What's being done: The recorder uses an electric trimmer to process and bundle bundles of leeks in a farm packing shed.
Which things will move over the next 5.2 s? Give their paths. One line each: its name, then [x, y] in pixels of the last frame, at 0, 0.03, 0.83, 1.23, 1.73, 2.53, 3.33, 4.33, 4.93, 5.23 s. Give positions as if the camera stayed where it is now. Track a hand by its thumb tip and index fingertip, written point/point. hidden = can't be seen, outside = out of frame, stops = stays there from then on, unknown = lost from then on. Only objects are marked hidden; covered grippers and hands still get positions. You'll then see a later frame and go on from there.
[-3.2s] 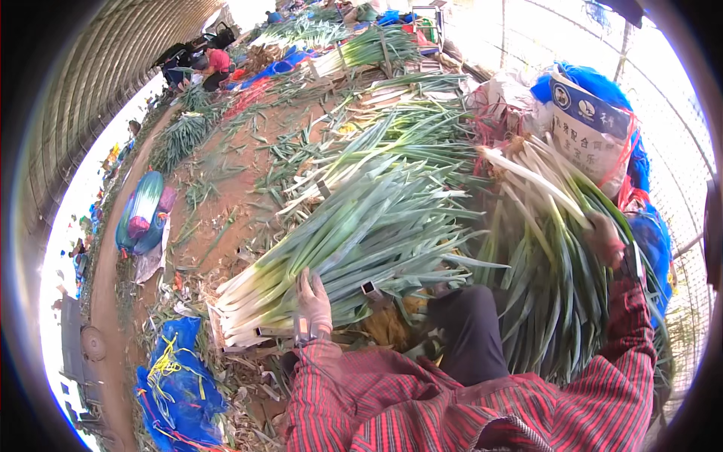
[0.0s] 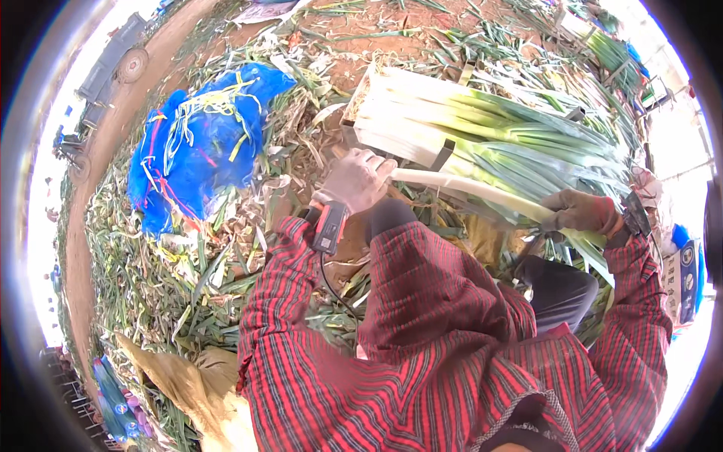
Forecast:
peeled leek with long white stalk: [497, 195] [496, 197] [490, 216] [493, 213] [490, 200] [510, 171] [518, 190] [464, 147] [486, 159] [486, 159]
left hand: [382, 178]/[389, 163] [381, 181]/[388, 166] [380, 213]/[383, 198] [371, 200]/[370, 197] [353, 192]/[346, 190] [321, 160]/[334, 161] [362, 140]/[361, 151] [378, 139]/[376, 122] [389, 136]/[391, 125] [387, 134]/[389, 124]
right hand: [546, 226]/[538, 225] [546, 228]/[538, 227] [542, 239]/[536, 234] [544, 230]/[535, 213] [547, 218]/[538, 189] [545, 198]/[539, 190] [546, 216]/[535, 215] [480, 165]/[470, 162] [534, 215]/[542, 176] [547, 204]/[540, 174]

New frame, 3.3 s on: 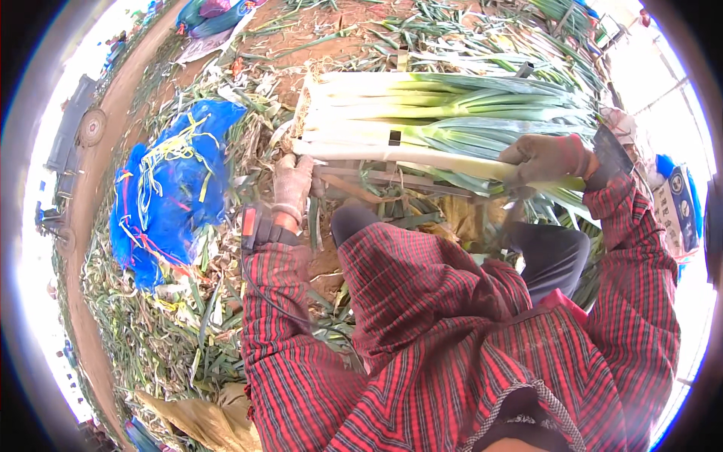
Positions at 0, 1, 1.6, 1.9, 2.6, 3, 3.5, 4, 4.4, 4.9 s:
peeled leek with long white stalk: [469, 166] [411, 135] [438, 140] [438, 140] [438, 140] [438, 140] [438, 140] [438, 140] [438, 140] hidden
left hand: [309, 154]/[312, 165] [329, 148]/[323, 131] [342, 141]/[342, 129] [339, 139]/[340, 129] [341, 139]/[343, 125] [342, 142]/[343, 125] [368, 144]/[367, 136] [432, 161]/[429, 158] [437, 153]/[437, 157] [439, 160]/[439, 158]
right hand: [509, 184]/[498, 185] [434, 147]/[424, 146] [502, 184]/[501, 142] [515, 169]/[500, 141] [543, 173]/[525, 146] [536, 170]/[521, 143] [472, 160]/[456, 131] [472, 155]/[451, 126] [466, 154]/[452, 133] [465, 167]/[452, 146]

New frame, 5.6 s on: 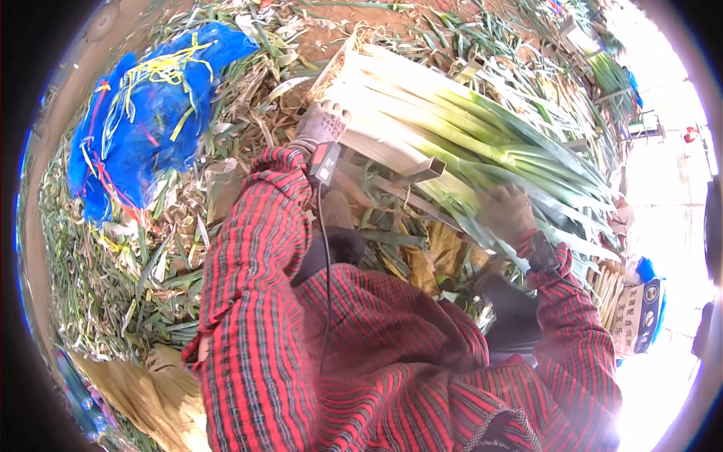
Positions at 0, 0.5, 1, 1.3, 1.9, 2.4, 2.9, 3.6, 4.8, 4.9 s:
left hand: [333, 123]/[338, 113] [331, 127]/[330, 113] [333, 128]/[326, 122] [462, 182]/[467, 165] [483, 199]/[497, 183] [479, 182]/[484, 165] [494, 219]/[493, 176] [498, 225]/[504, 189] [474, 138]/[482, 113] [473, 140]/[478, 116]
right hand: [480, 218]/[477, 190] [476, 218]/[471, 191] [552, 248]/[557, 232] [551, 240]/[554, 230] [531, 265]/[528, 264] [568, 230]/[564, 223] [527, 253]/[531, 244] [557, 234]/[565, 218] [513, 169]/[510, 145] [514, 170]/[510, 145]

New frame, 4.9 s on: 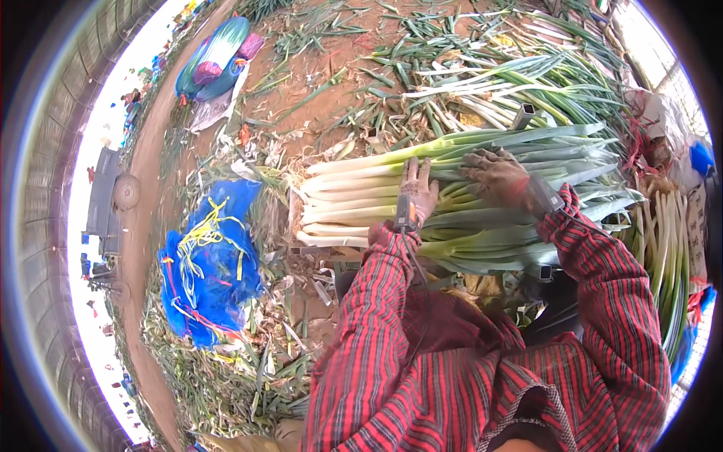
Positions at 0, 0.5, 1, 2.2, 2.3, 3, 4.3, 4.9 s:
thick leek with roots: [438, 146] [407, 154] [407, 135] [408, 160] [410, 160] [399, 160] [395, 177] hidden
left hand: [433, 183]/[425, 158] [440, 185]/[421, 163] [441, 199]/[421, 188] [372, 169]/[363, 159] [380, 170]/[366, 160] [388, 167]/[373, 149] [368, 166]/[362, 166] [358, 210]/[347, 206]
right hand: [475, 191]/[461, 169] [417, 168]/[416, 155] [436, 149]/[418, 123] [422, 166]/[418, 146] [421, 167]/[418, 147] [418, 163]/[414, 151] [592, 120]/[593, 121] [564, 117]/[568, 120]

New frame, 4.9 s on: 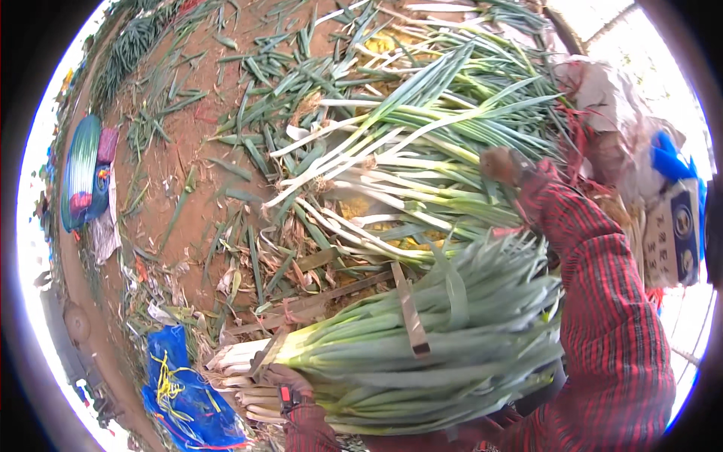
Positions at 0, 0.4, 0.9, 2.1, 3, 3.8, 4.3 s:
thin leek: [429, 127] [400, 130] [394, 162] hidden hidden hidden hidden
small bunch of leeks with roots: hidden hidden hidden [433, 168] [445, 160] [521, 80] hidden
left hand: [278, 367]/[267, 363] [267, 371]/[254, 365] [270, 367]/[256, 359] [264, 368]/[256, 363] [268, 370]/[261, 364] [274, 350]/[272, 351] [247, 320]/[243, 306]
right hand: [483, 168]/[489, 165] [415, 117]/[420, 107] [494, 163]/[483, 150] [442, 180]/[435, 164] [464, 179]/[473, 167] [509, 100]/[489, 82] unknown

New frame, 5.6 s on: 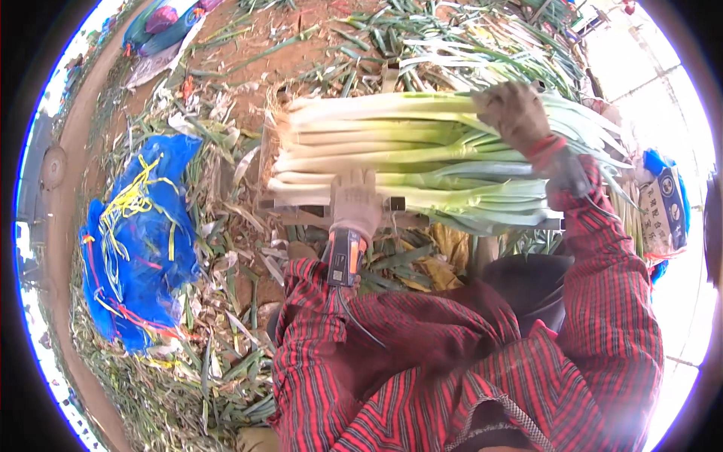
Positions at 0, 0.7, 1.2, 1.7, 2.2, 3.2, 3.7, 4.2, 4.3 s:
small bunch of leeks with roots: [458, 105] [406, 102] stops
leek with pale yellow stalk: hidden hidden hidden [426, 191] [426, 191] [391, 183] [410, 146] [395, 174] [394, 175]
left hand: [379, 198]/[368, 170] [366, 211]/[357, 184] [326, 179]/[327, 165] [361, 199]/[366, 186] [375, 200]/[381, 184] [392, 205]/[385, 180] [350, 195]/[355, 179] [353, 195]/[356, 179] [348, 191]/[350, 176]
right hand: [480, 114]/[476, 96] [447, 177]/[434, 157] [441, 198]/[428, 179] [465, 208]/[453, 174] [460, 142]/[457, 109] [431, 190]/[417, 171] [454, 154]/[437, 129] [434, 180]/[425, 159] [433, 186]/[425, 159]

